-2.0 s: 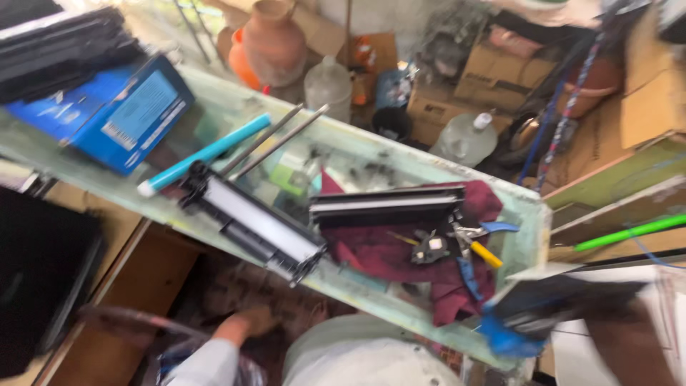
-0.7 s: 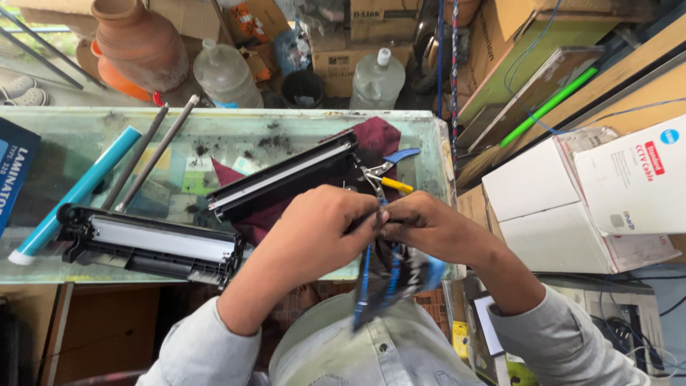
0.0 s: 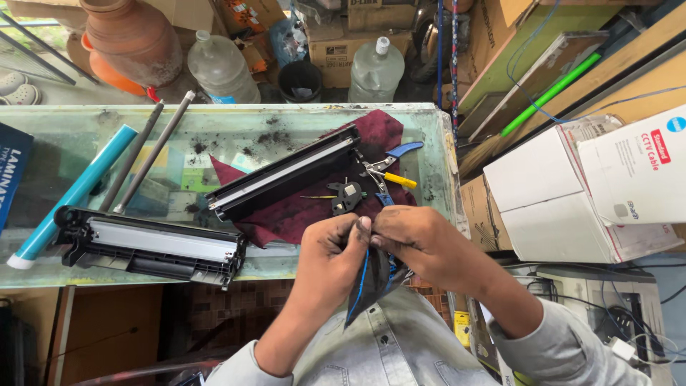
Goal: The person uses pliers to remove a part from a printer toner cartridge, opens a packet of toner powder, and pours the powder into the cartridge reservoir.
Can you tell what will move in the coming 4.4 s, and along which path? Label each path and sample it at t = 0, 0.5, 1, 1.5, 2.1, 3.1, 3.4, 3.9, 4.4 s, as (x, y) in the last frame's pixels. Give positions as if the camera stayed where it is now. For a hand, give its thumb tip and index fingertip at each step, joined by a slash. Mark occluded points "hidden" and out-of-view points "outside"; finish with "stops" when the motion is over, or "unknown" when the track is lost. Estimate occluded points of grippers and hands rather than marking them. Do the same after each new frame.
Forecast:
black and blue toner powder packet: (375, 277) (375, 265) (438, 254) (436, 232) (442, 245) (443, 260) (442, 249) (428, 229) (462, 260)
left hand: (369, 220)/(365, 250) (373, 217)/(381, 249) (420, 200)/(408, 202) (436, 169)/(420, 179) (458, 192)/(436, 201) (450, 207)/(429, 211) (447, 197)/(432, 208) (440, 171)/(429, 212) (457, 220)/(436, 225)
right hand: (377, 243)/(382, 235) (391, 248)/(390, 235) (420, 208)/(417, 211) (427, 185)/(429, 188) (446, 212)/(446, 209) (437, 235)/(430, 224) (437, 231)/(431, 215) (453, 237)/(437, 214) (445, 236)/(441, 231)

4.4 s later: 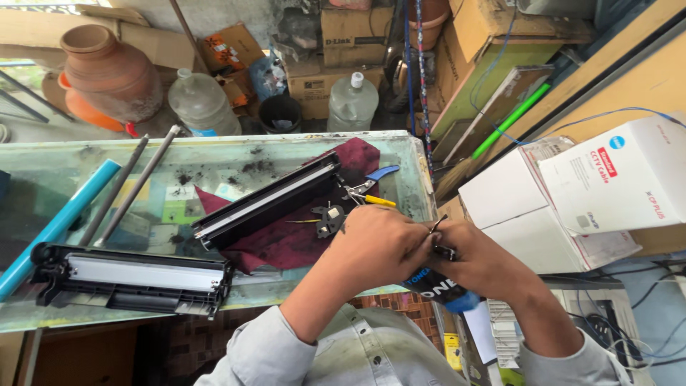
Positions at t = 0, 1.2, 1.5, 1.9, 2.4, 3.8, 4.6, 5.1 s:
black and blue toner powder packet: (437, 281) (418, 245) (411, 255) (430, 264) (434, 256) (446, 266) (455, 270) (443, 260)
left hand: (430, 244)/(411, 249) (417, 219)/(404, 238) (420, 213)/(418, 242) (429, 229)/(410, 237) (434, 221)/(416, 236) (445, 231)/(432, 239) (456, 227)/(447, 235) (439, 215)/(434, 243)
right hand: (421, 259)/(417, 254) (429, 255)/(423, 235) (435, 256)/(427, 231) (432, 254)/(423, 239) (433, 258)/(430, 244) (449, 256)/(449, 242) (452, 261)/(458, 256) (456, 275)/(454, 259)

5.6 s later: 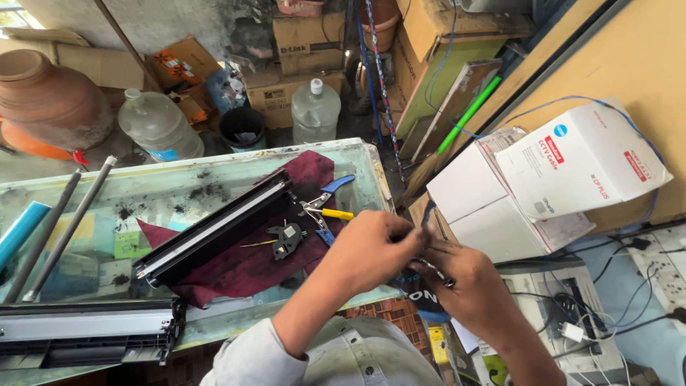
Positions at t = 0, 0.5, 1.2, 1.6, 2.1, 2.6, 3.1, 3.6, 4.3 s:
black and blue toner powder packet: (424, 292) (417, 308) (444, 319) (427, 322) (425, 311) (418, 312) (410, 278) (428, 306) (427, 270)
left hand: (419, 237)/(404, 252) (438, 264)/(414, 264) (433, 280)/(398, 287) (427, 251)/(393, 282) (418, 243)/(396, 287) (402, 233)/(400, 261) (413, 216)/(403, 260) (423, 245)/(396, 258) (416, 214)/(418, 253)
right hand: (421, 270)/(419, 256) (425, 284)/(420, 276) (420, 302)/(416, 289) (417, 287)/(425, 289) (417, 285)/(426, 280) (409, 274)/(419, 265) (414, 269)/(420, 256) (415, 274)/(414, 267) (426, 253)/(434, 255)

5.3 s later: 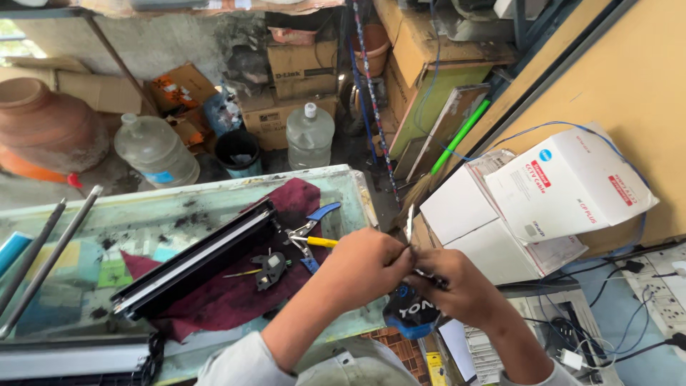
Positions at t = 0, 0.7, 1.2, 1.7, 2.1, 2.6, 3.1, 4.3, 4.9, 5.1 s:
black and blue toner powder packet: (413, 305) (417, 308) (420, 260) (412, 277) (424, 306) (430, 302) (417, 279) (438, 267) (483, 263) (493, 256)
left hand: (414, 255)/(397, 267) (428, 244)/(408, 282) (405, 228)/(413, 254) (409, 223)/(410, 263) (408, 246)/(388, 257) (416, 230)/(412, 270) (408, 232)/(404, 257) (441, 198)/(427, 225) (475, 212)/(473, 241) (472, 209)/(477, 229)
right hand: (413, 281)/(408, 271) (426, 278)/(421, 277) (415, 264)/(425, 264) (418, 269)/(424, 260) (405, 282)/(406, 265) (415, 273)/(422, 267) (427, 279)/(426, 262) (434, 233)/(441, 231) (480, 243)/(493, 247) (488, 234)/(501, 240)

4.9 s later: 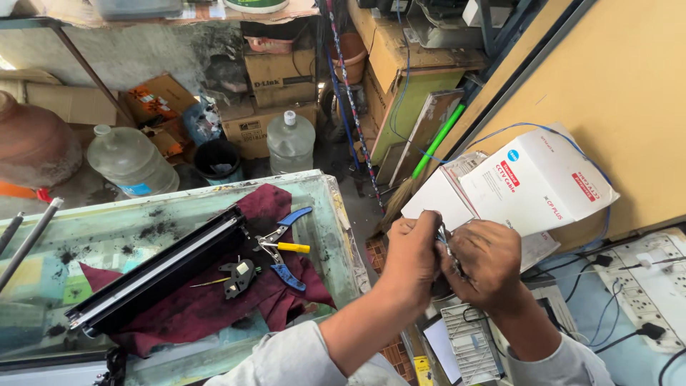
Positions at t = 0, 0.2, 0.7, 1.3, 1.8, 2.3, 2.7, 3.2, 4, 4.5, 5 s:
black and blue toner powder packet: (444, 263) (454, 256) (404, 249) (357, 253) (338, 250) (330, 253) (328, 251) (342, 236) (340, 244) (351, 248) (353, 248)
left hand: (437, 214)/(434, 242) (436, 210)/(439, 230) (417, 186)/(393, 203) (365, 220)/(348, 222) (342, 220)/(325, 221) (330, 219)/(323, 215) (325, 222)/(319, 221) (321, 229)/(304, 230) (326, 232)/(309, 232) (333, 239)/(315, 217) (367, 280)/(326, 204)
right hand: (441, 243)/(453, 247) (447, 235)/(460, 241) (418, 227)/(422, 229) (360, 224)/(363, 221) (337, 255)/(339, 222) (343, 237)/(337, 212) (344, 226)/(355, 226) (356, 223)/(371, 214) (350, 229)/(363, 225) (360, 229)/(372, 224) (367, 224)/(372, 230)

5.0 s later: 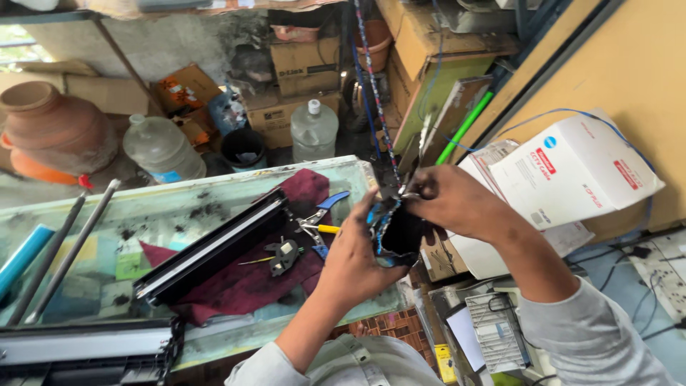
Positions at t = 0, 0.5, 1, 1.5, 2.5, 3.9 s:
black and blue toner powder packet: (397, 231) (405, 232) (407, 223) (384, 210) (430, 179) (412, 184)
black cartridge toner reservoir with metal strip: (212, 249) (212, 249) (212, 249) (212, 249) (212, 249) (250, 241)
left hand: (409, 262)/(370, 187) (408, 267)/(382, 204) (396, 259)/(375, 201) (380, 256)/(350, 195) (207, 293)/(174, 230) (219, 271)/(217, 237)
right hand: (411, 207)/(415, 213) (418, 202)/(428, 213) (422, 192)/(427, 199) (422, 224)/(383, 197) (426, 207)/(406, 182) (428, 210)/(416, 168)

